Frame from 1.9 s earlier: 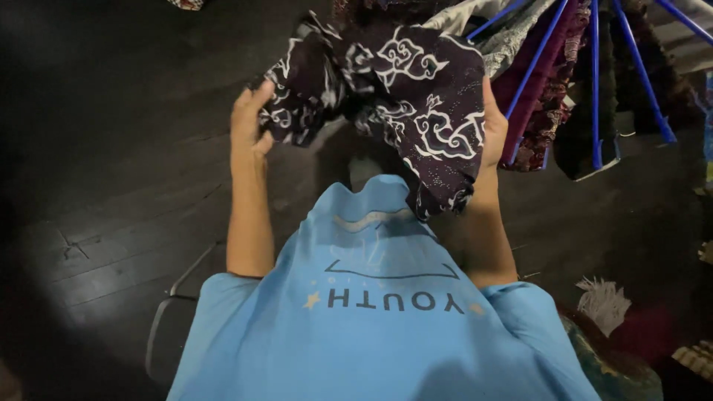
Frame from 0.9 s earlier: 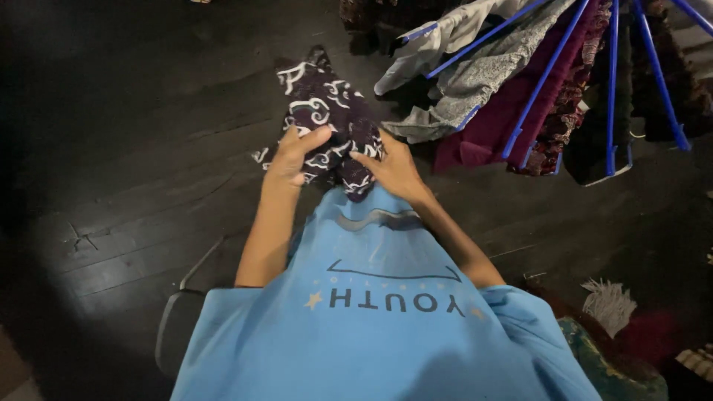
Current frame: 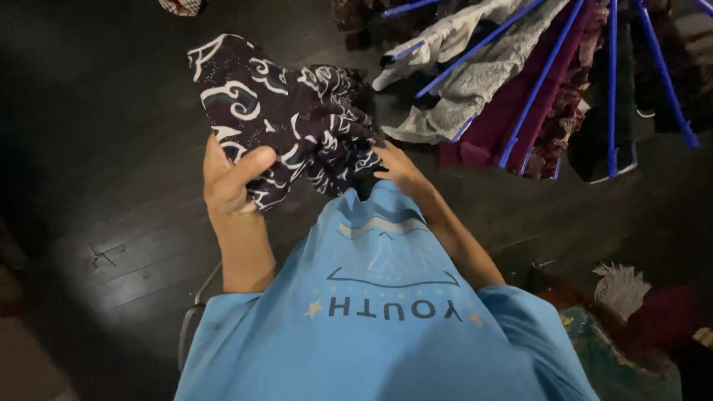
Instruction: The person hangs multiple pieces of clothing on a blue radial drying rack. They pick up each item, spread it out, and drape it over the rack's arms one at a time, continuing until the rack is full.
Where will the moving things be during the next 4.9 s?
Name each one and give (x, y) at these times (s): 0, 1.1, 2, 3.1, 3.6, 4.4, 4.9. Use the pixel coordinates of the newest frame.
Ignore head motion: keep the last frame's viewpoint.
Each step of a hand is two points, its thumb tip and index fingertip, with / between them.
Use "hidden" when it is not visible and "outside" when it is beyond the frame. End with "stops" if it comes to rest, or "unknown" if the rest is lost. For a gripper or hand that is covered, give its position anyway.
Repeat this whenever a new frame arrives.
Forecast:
dark purple garment with white batik pattern: (290, 123) (239, 48) outside (181, 18) (174, 39) (190, 13) (188, 13)
left hand: (276, 140)/(253, 103) (68, 53)/(15, 20) outside (28, 13)/outside (39, 17)/outside (21, 8)/outside (7, 17)/outside
right hand: (367, 146)/(380, 136) (420, 17)/(423, 10) (423, 33)/(420, 25) outside (390, 82)/(394, 69) (409, 21)/(409, 13) outside

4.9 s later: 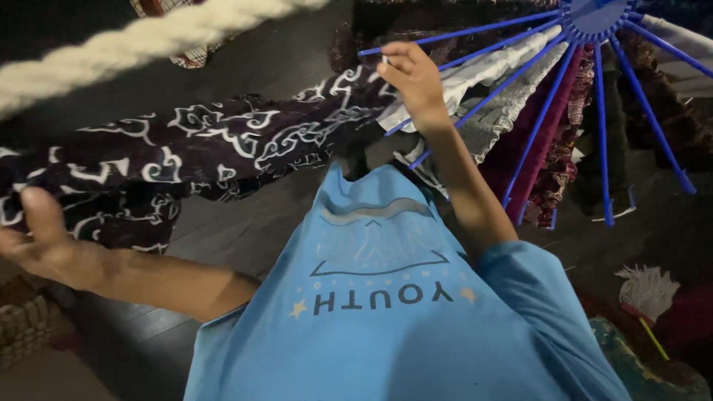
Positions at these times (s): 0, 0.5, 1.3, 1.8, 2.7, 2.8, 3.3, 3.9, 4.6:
dark purple garment with white batik pattern: (189, 147) (188, 132) (367, 74) (366, 79) (378, 77) (377, 78) (374, 74) (363, 39) (338, 88)
left hand: (45, 186)/outside (61, 166)/(17, 164) (294, 51)/(285, 66) (291, 51)/(283, 68) (350, 54)/(340, 64) (356, 53)/(348, 61) (378, 34)/(373, 31) (356, 98)/(339, 81) (262, 85)/(264, 77)
right hand: (378, 68)/(382, 53) (368, 37)/(375, 23) (500, 21)/(507, 10) (421, 46)/(428, 56) (397, 59)/(405, 54) (404, 54)/(419, 65) (392, 44)/(393, 31) (352, 30)/(371, 17) (409, 37)/(418, 42)

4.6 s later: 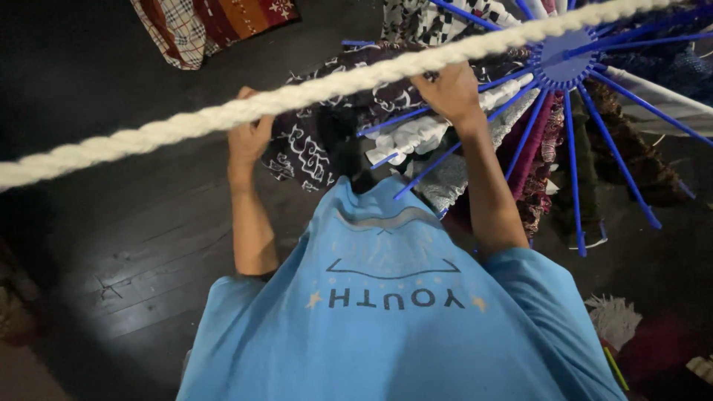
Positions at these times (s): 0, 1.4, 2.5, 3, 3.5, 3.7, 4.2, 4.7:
dark purple garment with white batik pattern: (340, 114) (357, 97) (377, 103) (382, 97) (385, 99) (380, 110) (382, 95) (377, 93)
left hand: (267, 108)/(268, 101) (270, 110)/(274, 115) (349, 104)/(337, 87) (361, 96)/(372, 83) (358, 115)/(349, 91) (350, 124)/(336, 101) (306, 112)/(311, 104) (311, 115)/(312, 109)
right hand: (409, 71)/(418, 74) (437, 77)/(437, 75) (426, 52)/(429, 51) (384, 94)/(385, 74) (396, 84)/(402, 78) (402, 86)/(410, 79) (441, 74)/(444, 68) (414, 84)/(411, 77)

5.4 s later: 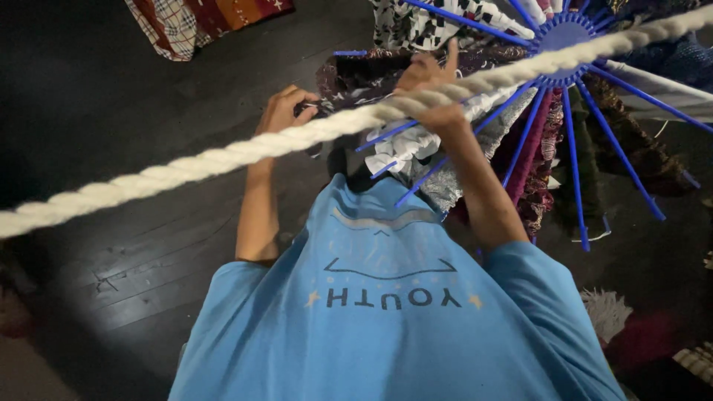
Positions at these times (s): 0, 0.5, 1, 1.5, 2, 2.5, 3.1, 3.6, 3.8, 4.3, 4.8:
dark purple garment with white batik pattern: (368, 96) (373, 93) (378, 91) (380, 106) (391, 93) (389, 98) (400, 89) (396, 95) (405, 91) (411, 107) (405, 92)
left hand: (313, 109)/(317, 101) (323, 102)/(321, 103) (327, 91)/(330, 91) (347, 96)/(348, 89) (355, 90)/(358, 91) (349, 101)/(335, 85) (391, 109)/(389, 106) (352, 117)/(354, 115) (359, 118)/(359, 114) (366, 111)/(373, 101) (362, 111)/(365, 100)
right hand: (453, 45)/(438, 67) (408, 80)/(408, 70) (406, 87)/(420, 72) (404, 96)/(397, 85) (378, 106)/(390, 92) (411, 86)/(412, 80) (382, 97)/(395, 73) (409, 85)/(423, 75) (411, 75)/(441, 39) (473, 76)/(478, 75) (414, 87)/(420, 71)

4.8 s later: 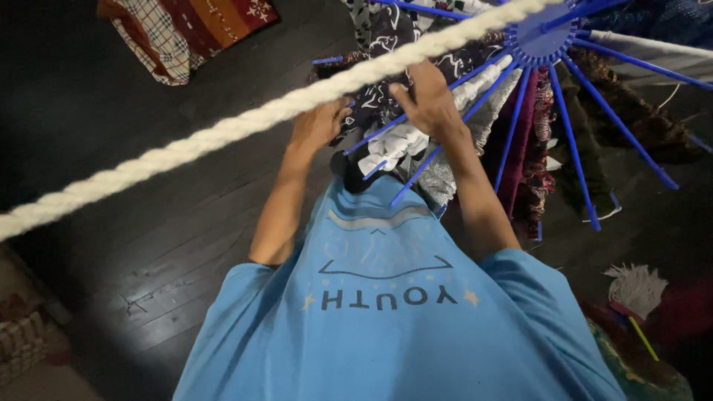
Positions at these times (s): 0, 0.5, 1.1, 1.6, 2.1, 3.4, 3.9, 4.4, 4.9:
dark purple garment with white batik pattern: (388, 87) (385, 96) (393, 96) (415, 86) (423, 89) (422, 93) (427, 89) (420, 97) (419, 100)
left hand: (349, 111)/(351, 99) (349, 113)/(354, 105) (347, 120)/(350, 109) (405, 110)/(412, 75) (437, 110)/(430, 72) (377, 125)/(383, 110) (406, 113)/(405, 94) (460, 71)/(464, 47) (477, 69)/(472, 77)
right hand: (394, 80)/(399, 64) (367, 119)/(386, 81) (419, 100)/(425, 68) (438, 72)/(440, 62) (453, 72)/(451, 67) (435, 174)/(449, 160) (431, 172)/(446, 155) (433, 170)/(458, 144) (427, 168)/(453, 142)

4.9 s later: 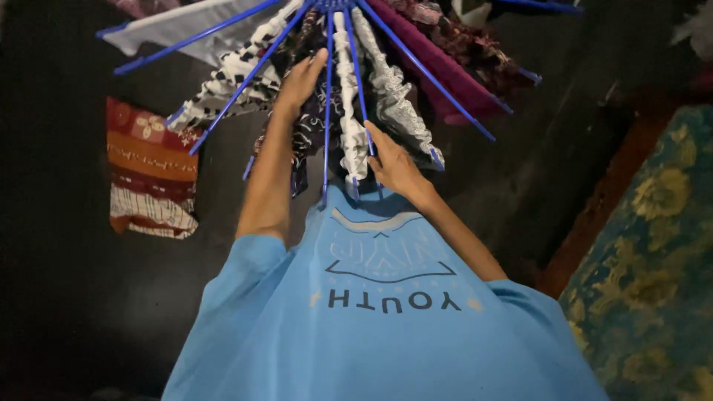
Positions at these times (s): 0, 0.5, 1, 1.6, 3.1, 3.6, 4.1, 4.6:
dark purple garment with white batik pattern: (314, 117) (326, 109) (335, 118) (311, 131) (324, 126) (315, 126) (295, 160) (295, 160)
left hand: (328, 55)/(336, 58) (309, 55)/(331, 61) (293, 103)/(301, 106) (275, 139)/(278, 132) (321, 67)/(319, 57) (287, 60)/(285, 43) (332, 110)/(334, 104) (351, 123)/(352, 114)

